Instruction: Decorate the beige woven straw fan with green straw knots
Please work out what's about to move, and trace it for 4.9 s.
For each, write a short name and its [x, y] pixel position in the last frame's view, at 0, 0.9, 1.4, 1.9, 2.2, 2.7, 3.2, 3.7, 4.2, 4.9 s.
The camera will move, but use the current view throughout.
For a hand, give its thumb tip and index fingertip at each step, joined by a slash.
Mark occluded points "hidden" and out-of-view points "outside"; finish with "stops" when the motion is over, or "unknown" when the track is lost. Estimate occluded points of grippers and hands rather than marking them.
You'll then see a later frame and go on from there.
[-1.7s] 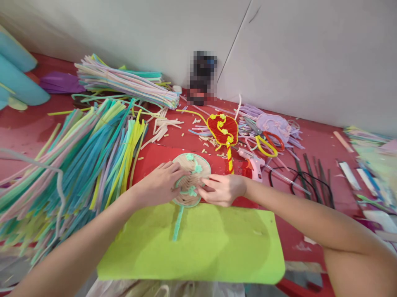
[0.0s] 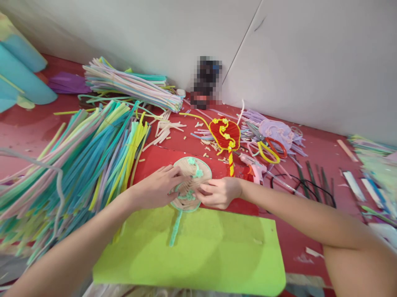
left hand: [180, 189]/[191, 182] [179, 178]/[191, 179] [185, 180]/[191, 178] [184, 180]/[193, 176] [187, 185]/[194, 179] [188, 193]/[193, 179] [186, 193]/[192, 181] [188, 195]/[193, 180] [182, 186]/[193, 180] [177, 220]/[189, 205]
right hand: [205, 203]/[199, 197] [204, 202]/[199, 196] [204, 202]/[199, 196] [204, 202]/[199, 196] [204, 202]/[199, 196] [204, 202]/[199, 196] [207, 203]/[197, 196] [189, 216]/[191, 197] [189, 216]/[189, 199] [193, 216]/[190, 198]

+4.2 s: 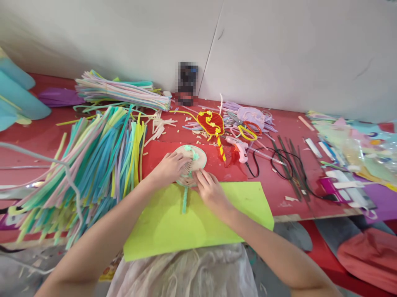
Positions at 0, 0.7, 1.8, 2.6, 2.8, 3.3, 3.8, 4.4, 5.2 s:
left hand: [184, 166]/[192, 161] [186, 190]/[193, 179] [179, 184]/[189, 172] [189, 190]/[194, 176] [189, 190]/[194, 177] [185, 186]/[194, 175] [175, 180]/[180, 169] [178, 148]/[181, 146] [189, 158]/[191, 156]
right hand: [195, 188]/[192, 175] [197, 187]/[192, 174] [198, 188]/[194, 174] [197, 189]/[194, 174] [197, 189]/[193, 174] [203, 185]/[196, 172] [220, 179]/[215, 169] [215, 158]/[213, 160] [197, 156]/[196, 150]

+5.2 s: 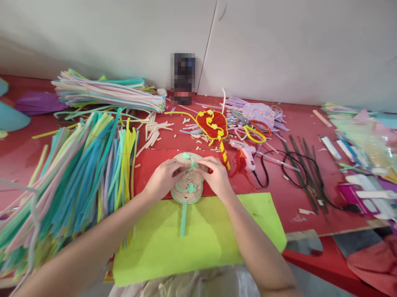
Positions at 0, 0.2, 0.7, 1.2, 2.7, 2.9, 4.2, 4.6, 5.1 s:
left hand: [186, 171]/[189, 169] [187, 172]/[191, 169] [187, 173]/[191, 170] [171, 160]/[177, 153] [183, 174]/[186, 172] [182, 175]/[186, 172] [177, 183]/[183, 178] [178, 184]/[183, 177] [180, 183]/[183, 175]
right hand: [196, 169]/[195, 161] [198, 168]/[194, 162] [197, 168]/[193, 162] [207, 162]/[202, 158] [197, 170]/[192, 167] stops

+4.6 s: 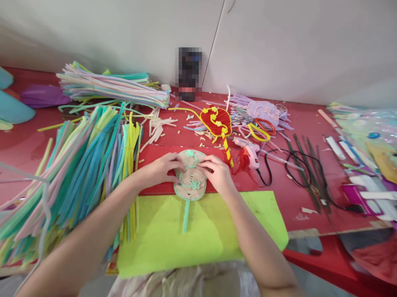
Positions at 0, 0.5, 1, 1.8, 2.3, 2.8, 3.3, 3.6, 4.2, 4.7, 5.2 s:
pink hot glue gun: [251, 150] [251, 150] [251, 150] [251, 150] [251, 150] [251, 150] [252, 149] [253, 149] [270, 147] [247, 162] [231, 170]
left hand: [182, 180]/[186, 173] [183, 179]/[186, 171] [182, 179]/[186, 170] [182, 169]/[187, 167] [182, 169]/[186, 167] [179, 159]/[184, 158] [165, 122]/[173, 121] [185, 153]/[194, 146] [188, 175]/[198, 162] [188, 174]/[199, 163] [185, 169]/[196, 159]
right hand: [200, 167]/[196, 165] [202, 166]/[196, 163] [201, 167]/[196, 162] [202, 166]/[197, 162] [204, 164]/[198, 161] [244, 150]/[242, 148] [249, 152]/[252, 154] [253, 152]/[254, 155] [270, 154]/[270, 154] [239, 172]/[251, 169] [225, 182]/[237, 175]

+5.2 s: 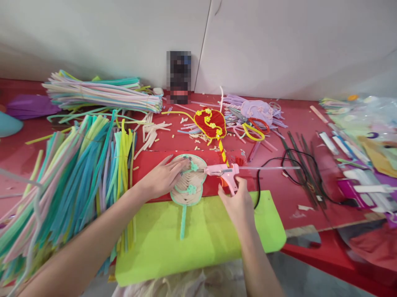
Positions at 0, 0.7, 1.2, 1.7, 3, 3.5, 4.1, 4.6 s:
left hand: [180, 175]/[191, 164] [182, 177]/[194, 166] [182, 177]/[194, 167] [183, 179]/[195, 171] [187, 171]/[192, 167] stops

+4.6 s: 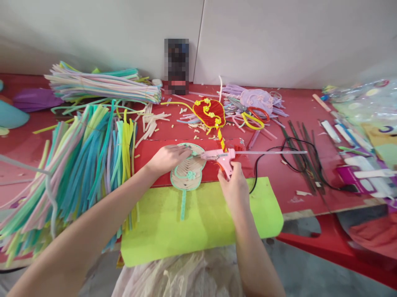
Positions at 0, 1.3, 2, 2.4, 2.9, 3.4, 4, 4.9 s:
pink hot glue gun: [223, 158] [248, 146] [243, 145] stops
left hand: [186, 157]/[190, 154] [185, 157]/[190, 153] [185, 157]/[191, 154] [185, 157]/[190, 154] [184, 157]/[191, 154] [184, 157]/[191, 154] [185, 157]/[191, 152] [168, 153]/[166, 155]
right hand: [221, 170]/[227, 165] [240, 155]/[252, 153] [206, 164]/[201, 155] [200, 165]/[194, 157] [198, 166]/[192, 158] [198, 166]/[192, 158] [197, 166]/[191, 155] [239, 153]/[232, 147]

